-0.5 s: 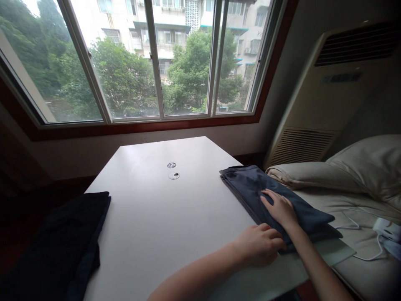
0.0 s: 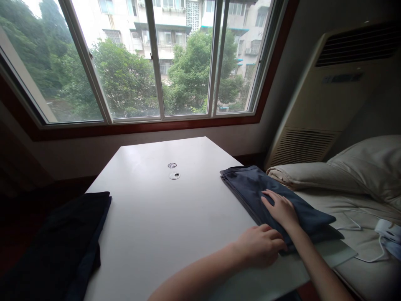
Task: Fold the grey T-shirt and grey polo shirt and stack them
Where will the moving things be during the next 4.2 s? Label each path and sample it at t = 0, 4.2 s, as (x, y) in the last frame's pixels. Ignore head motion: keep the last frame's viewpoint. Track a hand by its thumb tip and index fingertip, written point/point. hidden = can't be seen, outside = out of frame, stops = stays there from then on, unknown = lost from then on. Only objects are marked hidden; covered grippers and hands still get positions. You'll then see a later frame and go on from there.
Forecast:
black collared polo shirt: (60, 242) (127, 223)
left hand: (280, 253)/(287, 251) (70, 190)/(61, 183)
right hand: (264, 197)/(263, 192) (199, 200)/(203, 189)

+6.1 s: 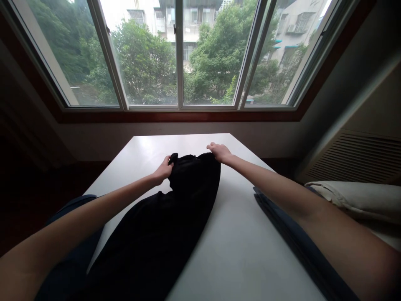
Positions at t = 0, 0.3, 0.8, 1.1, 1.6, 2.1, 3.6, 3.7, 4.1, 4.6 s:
black collared polo shirt: (169, 222) (168, 205) (166, 213) (159, 229) (140, 239) (136, 249) (190, 228) (190, 225) (186, 209) (187, 204)
right hand: (217, 153)/(208, 150) (208, 141)/(203, 133) (205, 216)/(195, 202) outside/(154, 292) outside/(126, 293) outside/(148, 295) (200, 171)/(201, 163) (197, 170)/(198, 161) (190, 164)/(193, 162) (203, 157)/(199, 153)

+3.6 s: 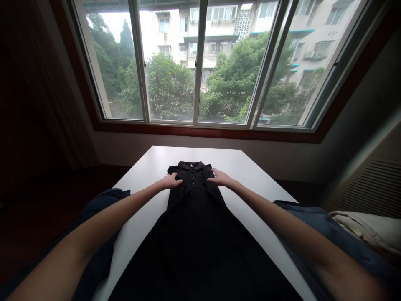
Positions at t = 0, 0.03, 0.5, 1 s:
black collared polo shirt: (197, 230) (197, 228) (194, 215) (195, 212)
left hand: (183, 179)/(179, 175) (184, 178)/(179, 173) (184, 175)/(181, 169) (180, 167)/(180, 162)
right hand: (210, 180)/(211, 173) (207, 178)/(209, 171) (201, 174)/(203, 173) (213, 169)/(210, 165)

